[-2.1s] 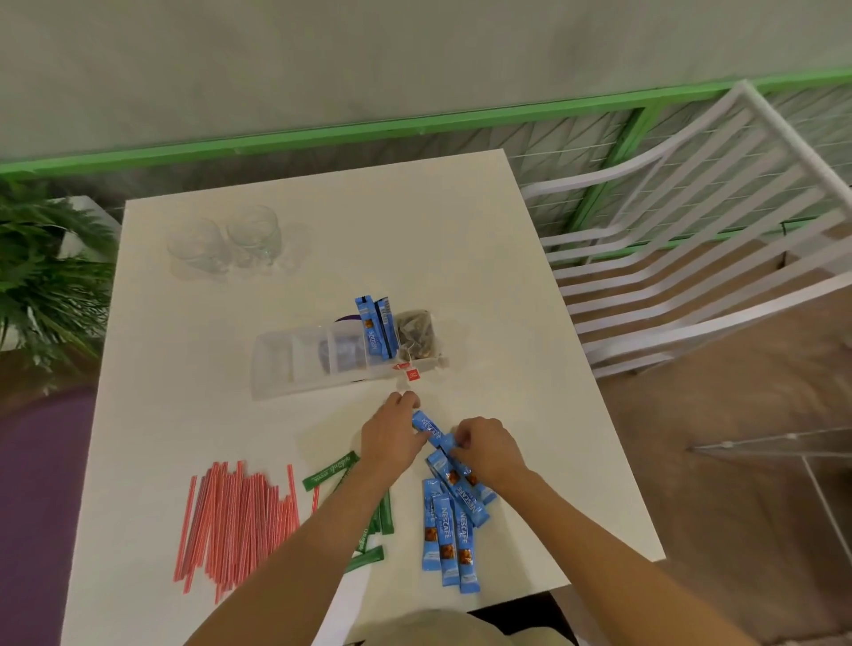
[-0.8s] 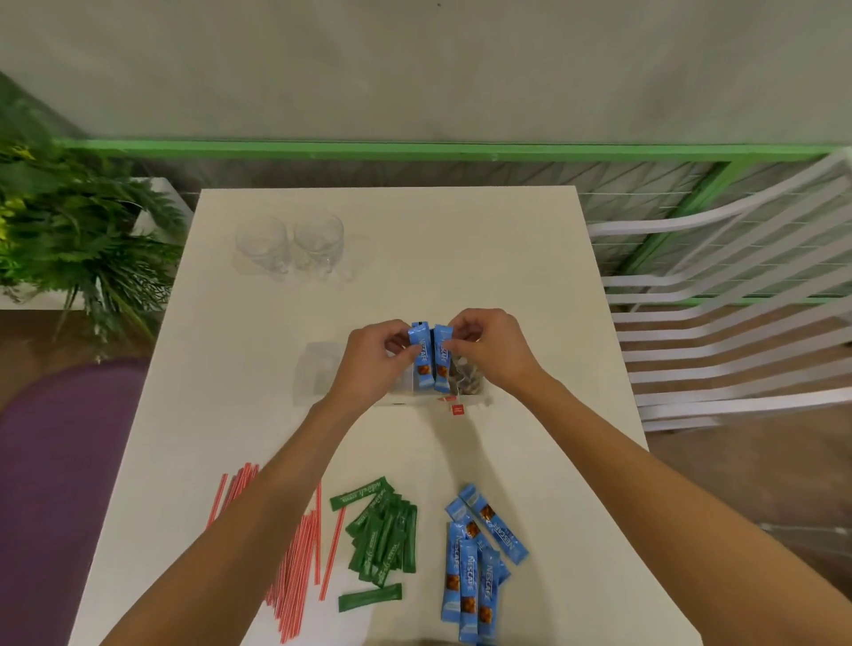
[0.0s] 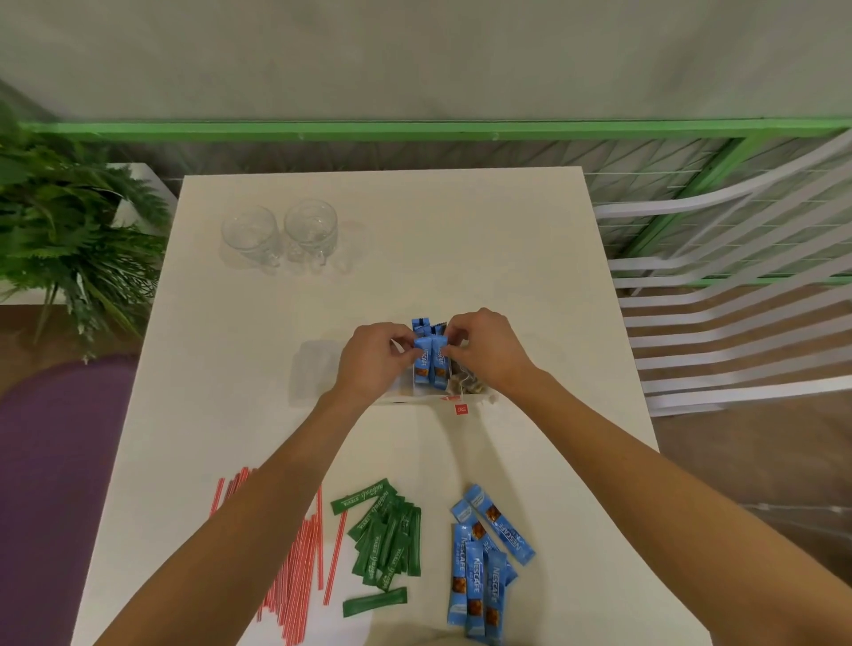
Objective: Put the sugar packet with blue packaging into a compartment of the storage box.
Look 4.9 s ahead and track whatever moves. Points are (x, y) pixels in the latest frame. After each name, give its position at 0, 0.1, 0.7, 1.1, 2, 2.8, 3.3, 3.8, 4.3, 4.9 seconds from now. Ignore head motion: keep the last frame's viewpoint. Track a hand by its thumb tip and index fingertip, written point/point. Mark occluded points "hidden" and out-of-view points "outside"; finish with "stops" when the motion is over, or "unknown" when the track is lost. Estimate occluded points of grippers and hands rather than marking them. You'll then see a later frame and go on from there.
blue sugar packet: (501, 525) (501, 525) (501, 525) (501, 525) (504, 510) (506, 473) (461, 386) (444, 352) (439, 367) (439, 368)
blue sugar packet: (479, 535) (479, 535) (479, 535) (479, 535) (488, 536) (486, 476) (434, 395) (423, 359) (423, 367) (423, 369)
left hand: (418, 350)/(418, 344) (419, 350)/(418, 344) (421, 396)/(427, 394) (458, 486)/(464, 484) (472, 506)/(468, 500) (464, 453)/(466, 455) (416, 375)/(426, 370) (406, 333)/(417, 329) (411, 347)/(423, 340) (412, 360)/(418, 356)
right hand: (445, 350)/(447, 346) (444, 348)/(447, 344) (502, 365)/(502, 370) (499, 488)/(500, 492) (514, 526)/(517, 528) (506, 469)/(507, 477) (471, 381)/(463, 380) (452, 340)/(446, 337) (445, 354)/(445, 353) (460, 349)/(455, 344)

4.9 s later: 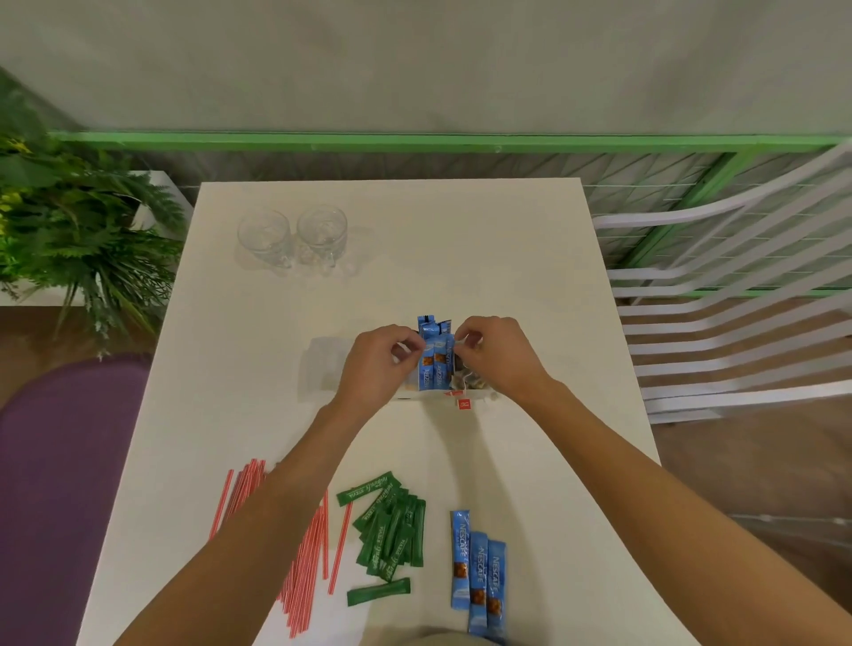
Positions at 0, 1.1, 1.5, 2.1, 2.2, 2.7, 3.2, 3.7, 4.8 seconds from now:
blue sugar packet: (461, 559) (459, 564) (469, 559) (497, 487) (490, 452) (457, 363) (447, 363) stops
blue sugar packet: (478, 582) (478, 582) (478, 582) (478, 582) (481, 579) (482, 534) (440, 479) (412, 362) (427, 363)
left hand: (417, 354)/(423, 350) (458, 530)/(457, 520) (464, 521)/(468, 526) (471, 546)/(474, 540) (485, 566)/(483, 544) (474, 544)/(484, 518) (445, 482)/(445, 478) (415, 365)/(414, 363) (432, 359)/(417, 338)
right hand: (463, 345)/(459, 340) (489, 562)/(493, 545) (483, 547)/(486, 533) (504, 482)/(506, 483) (501, 447)/(499, 448) (469, 356)/(465, 357) (457, 367)/(459, 374) (467, 358)/(461, 347) (511, 567)/(505, 524)

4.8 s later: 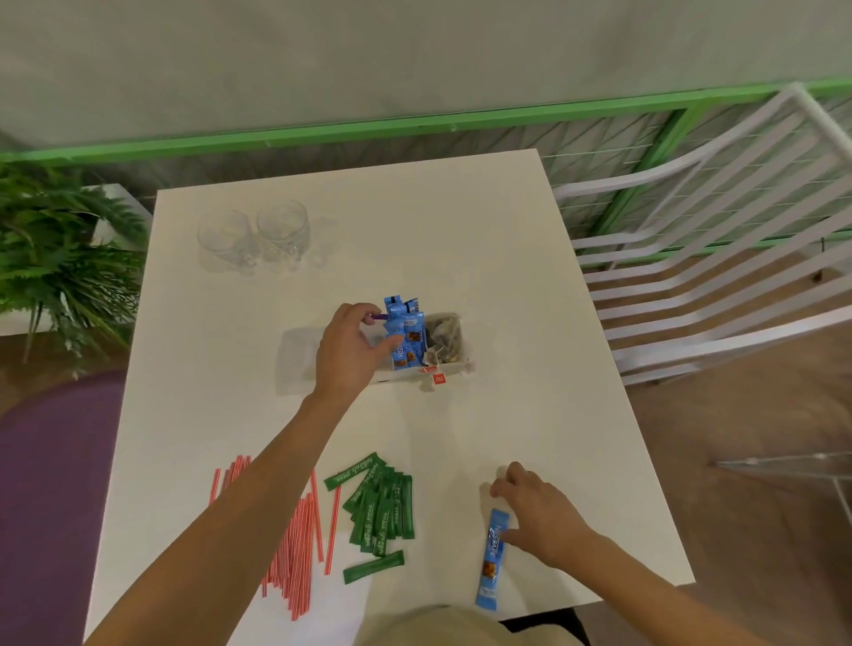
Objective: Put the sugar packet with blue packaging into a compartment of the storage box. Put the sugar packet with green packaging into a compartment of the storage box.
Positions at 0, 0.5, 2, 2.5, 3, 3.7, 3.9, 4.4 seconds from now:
blue sugar packet: (493, 559) (491, 559) (432, 425) (408, 328) (408, 336) (406, 346) stops
green sugar packet: (407, 506) (407, 506) (407, 506) (407, 506) (407, 506) (407, 506) (406, 507) (426, 509)
left hand: (401, 337)/(385, 319) (403, 327)/(409, 314) (428, 431)/(428, 421) (404, 322)/(398, 308) (417, 333)/(407, 319) (384, 455)/(386, 461) (378, 495)/(381, 485) (386, 491)/(383, 486)
right hand: (498, 527)/(490, 489) (504, 516)/(492, 506) (460, 429)/(462, 436) (434, 376)/(434, 384) (466, 429)/(461, 440) (416, 491)/(425, 502) (406, 493)/(424, 498) (431, 489)/(428, 470)

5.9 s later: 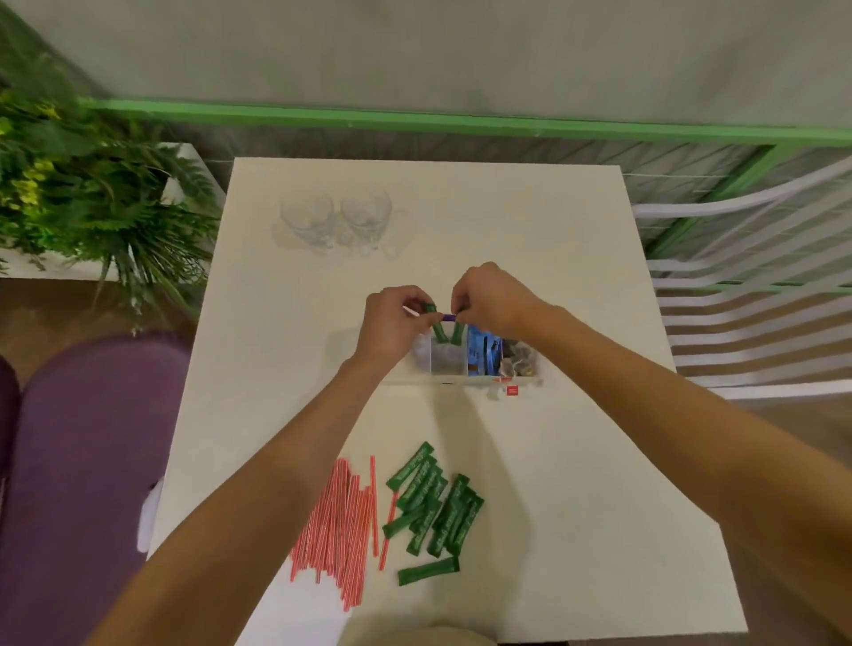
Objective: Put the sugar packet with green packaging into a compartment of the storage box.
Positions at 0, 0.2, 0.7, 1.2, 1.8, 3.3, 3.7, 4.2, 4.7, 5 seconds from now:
green sugar packet: (410, 465) (410, 465) (410, 465) (410, 465) (410, 465) (410, 430) (425, 377) (438, 324) (436, 331) (436, 335)
green sugar packet: (417, 482) (417, 482) (417, 482) (417, 482) (417, 482) (414, 485) (415, 479) (461, 356) (457, 334) (456, 336)
left hand: (438, 319)/(431, 313) (448, 318)/(440, 316) (447, 321)/(450, 318) (450, 316)/(445, 317) (434, 335)/(438, 333) (411, 425)/(410, 420) (428, 369)/(428, 360) (443, 311)/(446, 309) (440, 317)/(439, 311) (435, 325)/(439, 317)
right hand: (465, 313)/(458, 315) (461, 321)/(456, 317) (468, 314)/(454, 316) (477, 307)/(470, 311) (486, 347)/(478, 337) (417, 468)/(442, 463) (430, 460)/(435, 458) (479, 345)/(478, 345) (462, 313)/(456, 317) (462, 316)/(456, 313)

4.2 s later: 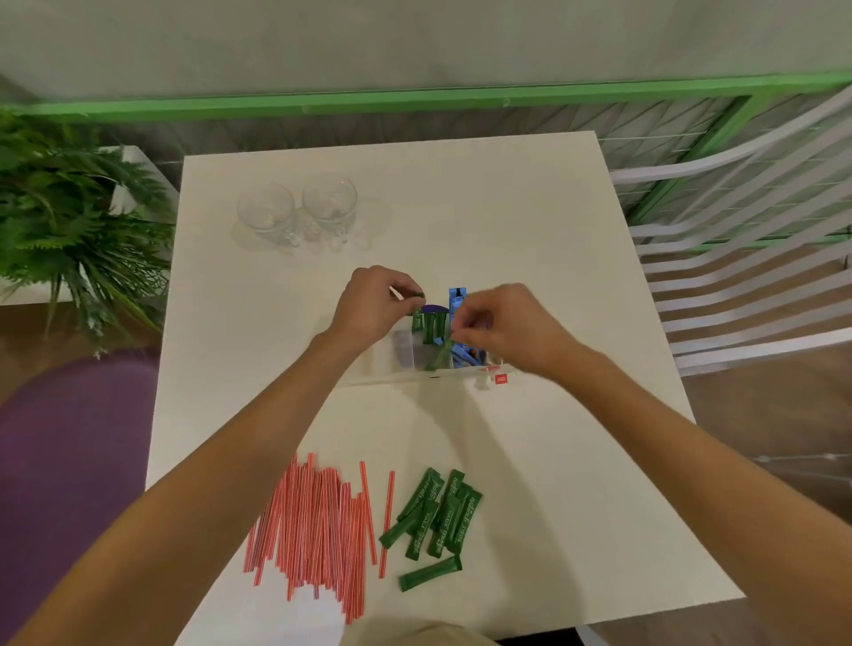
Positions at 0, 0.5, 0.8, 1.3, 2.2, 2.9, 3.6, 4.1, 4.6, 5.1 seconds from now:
green sugar packet: (442, 350) (438, 326) (437, 328) (438, 330) (439, 335) (439, 335) (439, 335) hidden hidden hidden
green sugar packet: hidden hidden hidden hidden hidden (450, 492) (431, 485) (441, 367) (437, 343) (435, 340)
green sugar packet: (421, 493) (421, 493) (421, 493) (421, 493) (421, 493) (427, 498) (418, 516) (416, 444) (414, 363) (421, 332)
green sugar packet: (401, 527) (401, 527) (401, 527) (401, 527) (401, 527) (415, 516) (407, 520) (405, 457) (406, 380) (409, 352)
left hand: (421, 303)/(423, 301) (418, 309)/(417, 303) (413, 318)/(417, 309) (448, 349)/(451, 341) (450, 392)/(454, 388) (435, 519)/(424, 495) (423, 503)/(424, 490) (412, 443)/(413, 428) (407, 358)/(407, 346) (411, 326)/(418, 320)
right hand: (460, 337)/(459, 337) (441, 303)/(435, 308) (442, 306)/(435, 304) (472, 320)/(466, 326) (493, 391)/(487, 389) (448, 485)/(446, 470) (440, 472)/(443, 471) (453, 351)/(456, 351) (439, 328)/(437, 330) (433, 314)/(436, 316)

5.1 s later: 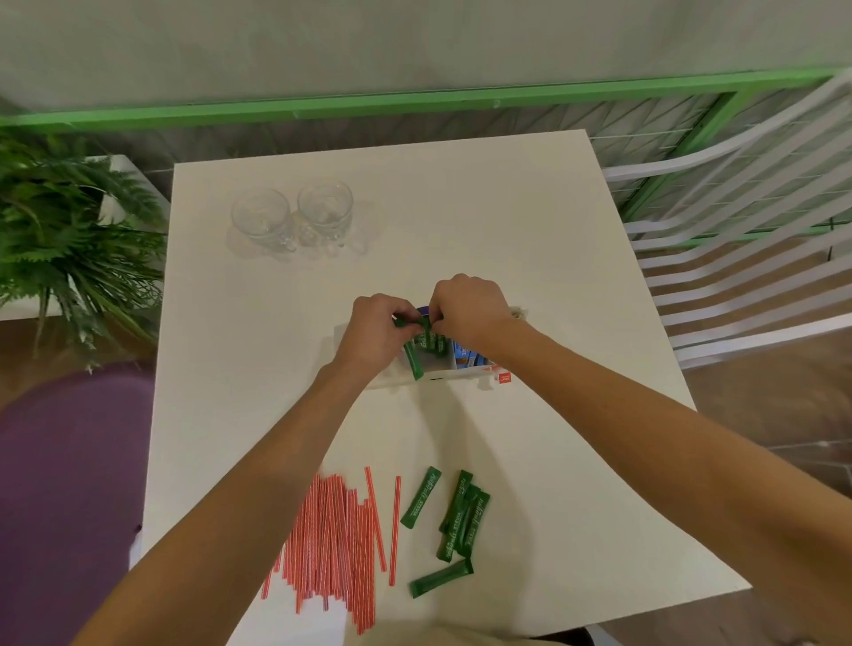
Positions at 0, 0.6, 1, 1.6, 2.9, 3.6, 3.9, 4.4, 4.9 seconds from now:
green sugar packet: (411, 354) (406, 355) (407, 362) (447, 366) (445, 345) (445, 345) (445, 345) hidden hidden
green sugar packet: (421, 497) (421, 497) (421, 497) (421, 497) (427, 490) (433, 493) (436, 472) (426, 379) (422, 335)
green sugar packet: (473, 523) (473, 523) (473, 523) (473, 523) (470, 526) (495, 518) (492, 488) (449, 378) (438, 335)
left hand: (413, 328)/(419, 321) (417, 329)/(419, 325) (415, 334)/(415, 327) (447, 359)/(439, 341) (438, 484)/(428, 467) (441, 490)/(439, 485) (443, 462)/(440, 450) (427, 367)/(428, 362) (421, 323)/(423, 321)
right hand: (435, 315)/(437, 317) (444, 305)/(444, 303) (439, 348)/(444, 362) (449, 385)/(449, 389) (474, 496)/(496, 507) (480, 493)/(483, 495) (477, 467)/(485, 473) (457, 362)/(457, 364) (446, 316)/(442, 323)

